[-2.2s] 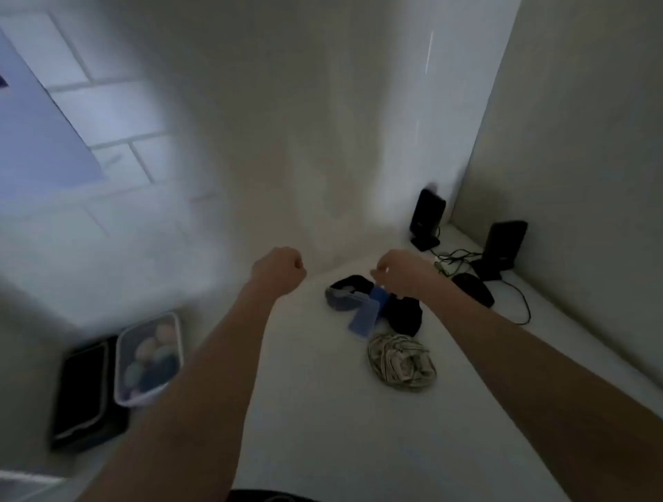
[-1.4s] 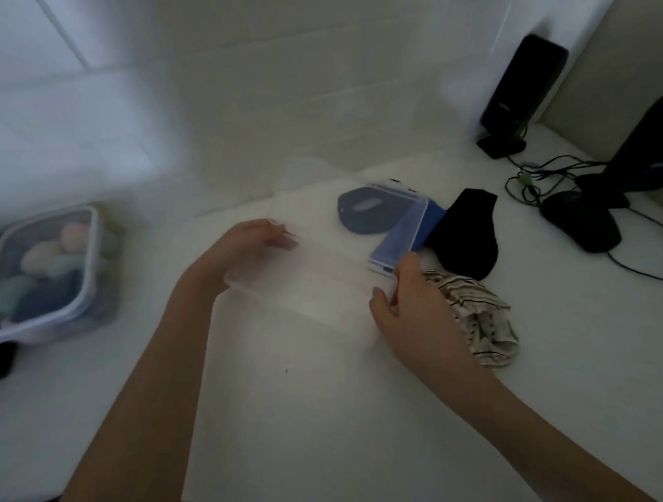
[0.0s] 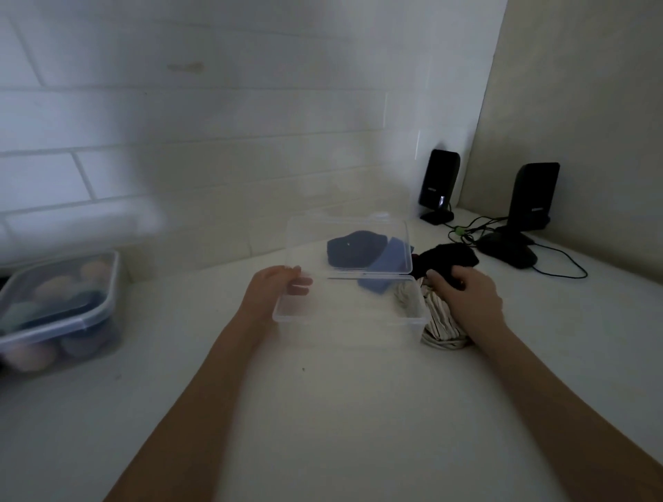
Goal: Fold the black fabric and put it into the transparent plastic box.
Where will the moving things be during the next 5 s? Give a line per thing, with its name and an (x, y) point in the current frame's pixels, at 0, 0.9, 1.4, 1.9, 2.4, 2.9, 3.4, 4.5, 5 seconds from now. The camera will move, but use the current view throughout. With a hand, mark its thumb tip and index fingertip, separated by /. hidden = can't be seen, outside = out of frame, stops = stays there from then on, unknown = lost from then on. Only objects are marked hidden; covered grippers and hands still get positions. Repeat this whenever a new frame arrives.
transparent plastic box with hinged lid: (350, 300) (367, 310) stops
black fabric: (445, 260) (324, 268) (328, 260) (336, 266) (343, 271) (340, 247) (335, 244) (318, 257) (319, 246)
left hand: (298, 269)/(306, 274) (334, 262)/(331, 241) (329, 264)/(337, 251) (351, 282)/(346, 278) (358, 295)/(338, 305) (356, 278)/(339, 274) (305, 244)/(324, 242) (312, 249)/(329, 234) (341, 257)/(338, 235)
right hand: (429, 270)/(446, 292) (329, 238)/(309, 232) (332, 240)/(339, 237) (324, 241)/(327, 236) (334, 226)/(322, 239) (330, 255)/(331, 250) (325, 265)/(325, 248) (315, 244)/(317, 263) (316, 239)/(332, 243)

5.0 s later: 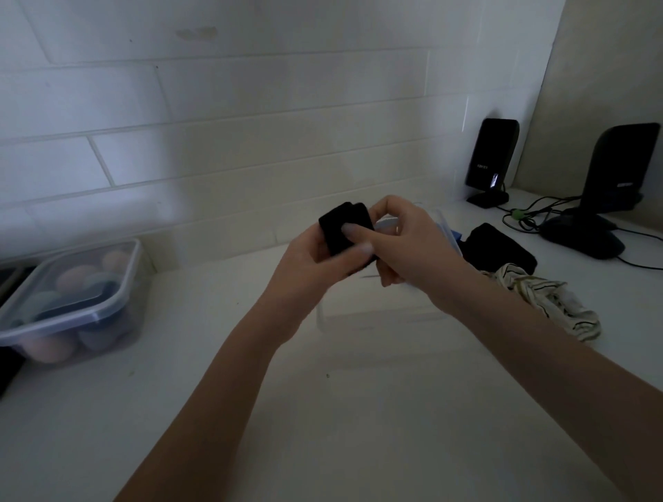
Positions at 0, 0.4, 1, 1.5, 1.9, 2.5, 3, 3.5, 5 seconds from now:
black fabric: (347, 232) (352, 258) (358, 255) (371, 266) (360, 252) (345, 331) (347, 334) (352, 338) (350, 341)
left hand: (372, 245)/(369, 218) (363, 257)/(378, 229) (379, 251)/(383, 249) (374, 247)/(386, 253) (353, 227)/(354, 255) (335, 235)/(332, 271) (339, 240)/(331, 278) (345, 243)/(339, 278) (350, 254)/(330, 289)
right hand: (342, 223)/(362, 228) (335, 225)/(337, 223) (347, 218)/(356, 223) (350, 220)/(348, 228) (356, 225)/(348, 229) (333, 313)/(346, 292) (330, 320)/(325, 299) (341, 325)/(327, 305) (351, 298)/(349, 293)

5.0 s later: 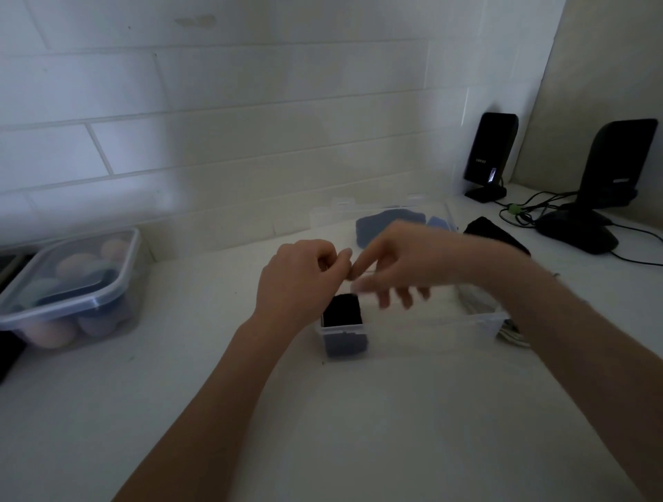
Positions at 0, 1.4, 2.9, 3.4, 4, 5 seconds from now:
black fabric: (495, 234) (352, 249) (376, 225) (367, 183) (320, 254) (332, 223)
left hand: (346, 245)/(326, 279) (375, 240)/(361, 204) (367, 243)/(367, 253) (328, 217)/(300, 230) (308, 197)/(335, 208) (328, 228)/(344, 213)
right hand: (347, 287)/(345, 283) (356, 229)/(339, 200) (389, 153)/(375, 167) (355, 215)/(343, 188) (326, 276)/(308, 255) (336, 213)/(327, 231)

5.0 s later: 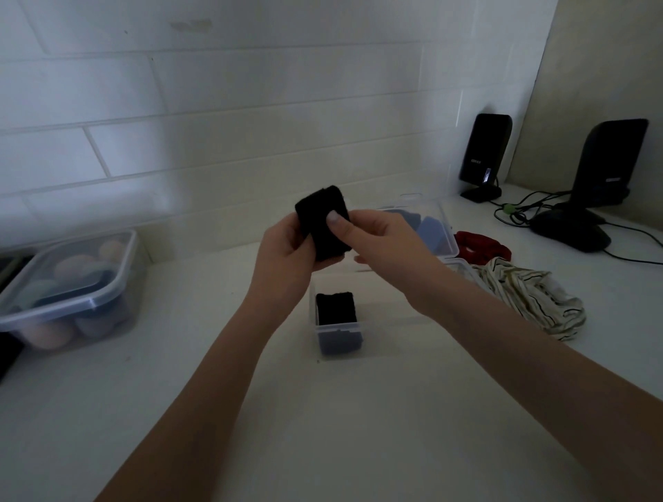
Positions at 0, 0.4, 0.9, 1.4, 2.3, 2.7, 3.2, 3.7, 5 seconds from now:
black fabric: (324, 223) (331, 224) (339, 225) (353, 247) (354, 254) (387, 288) (373, 321) (376, 327) (374, 327)
left hand: (323, 228)/(338, 213) (323, 225)/(343, 207) (354, 241)/(356, 216) (366, 244)/(379, 236) (340, 223)/(363, 236) (319, 212)/(338, 249) (354, 239)/(352, 271) (361, 245)/(353, 277) (365, 253)/(357, 282)
right hand: (330, 213)/(321, 231) (329, 214)/(322, 232) (336, 210)/(345, 214) (344, 203)/(347, 217) (344, 214)/(330, 210) (368, 256)/(365, 257) (348, 288)/(358, 283) (358, 311)/(361, 308) (373, 333)/(352, 301)

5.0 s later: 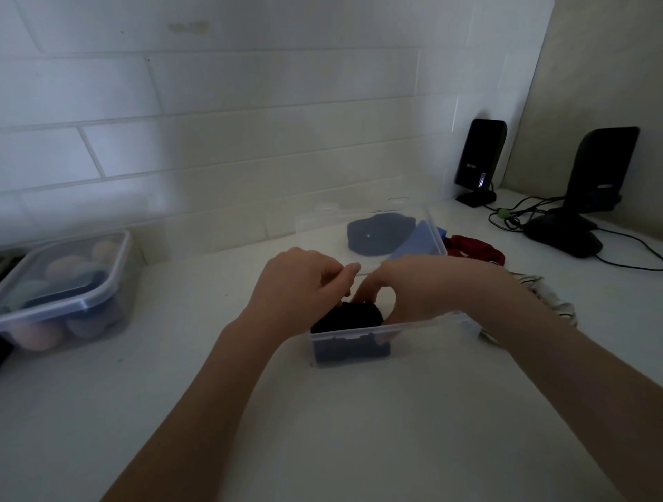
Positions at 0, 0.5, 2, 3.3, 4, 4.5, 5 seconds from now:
black fabric: (380, 233) (380, 233) (430, 193) (378, 243) (373, 232) (389, 211) (406, 223)
left hand: (359, 256)/(351, 285) (345, 243)/(329, 275) (331, 237)/(318, 271) (343, 209)/(365, 200) (349, 196)/(389, 210) (400, 227)/(409, 219) (419, 261)/(431, 248)
right hand: (367, 336)/(347, 304) (405, 220)/(407, 222) (438, 197)/(453, 195) (354, 247)/(347, 227) (356, 244)/(387, 232) (372, 206)/(381, 208) (375, 218)/(362, 203)

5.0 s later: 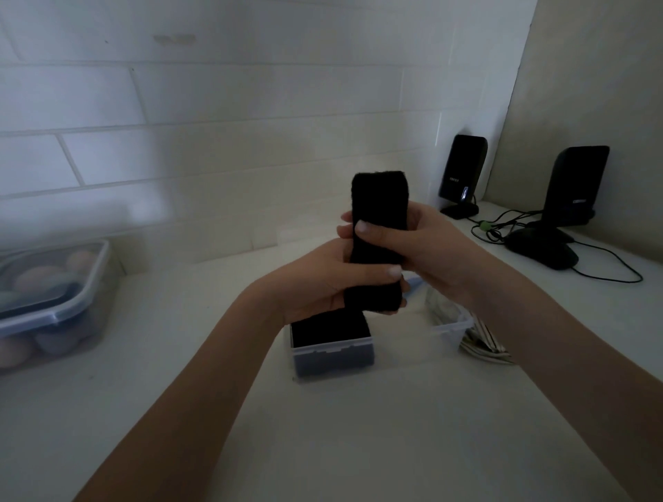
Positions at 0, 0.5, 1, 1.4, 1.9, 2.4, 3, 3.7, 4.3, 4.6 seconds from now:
black fabric: (377, 240) (386, 242) (391, 246) (377, 243) (375, 256) (371, 261) (377, 259) (377, 248) (383, 274) (390, 293)
left hand: (400, 274)/(412, 261) (411, 282)/(399, 295) (393, 232)/(416, 265) (386, 260)/(392, 256) (378, 253)/(400, 259) (359, 231)/(395, 236) (387, 263)/(398, 251) (376, 276)/(378, 250) (373, 280)/(379, 258) (341, 261)/(372, 261)
right hand: (357, 230)/(345, 215) (365, 231)/(350, 189) (405, 175)/(360, 214) (352, 235)/(334, 219) (364, 243)/(337, 210) (373, 256)/(319, 209) (389, 251)/(345, 216) (372, 250)/(380, 241) (369, 244)/(355, 252) (379, 275)/(379, 262)

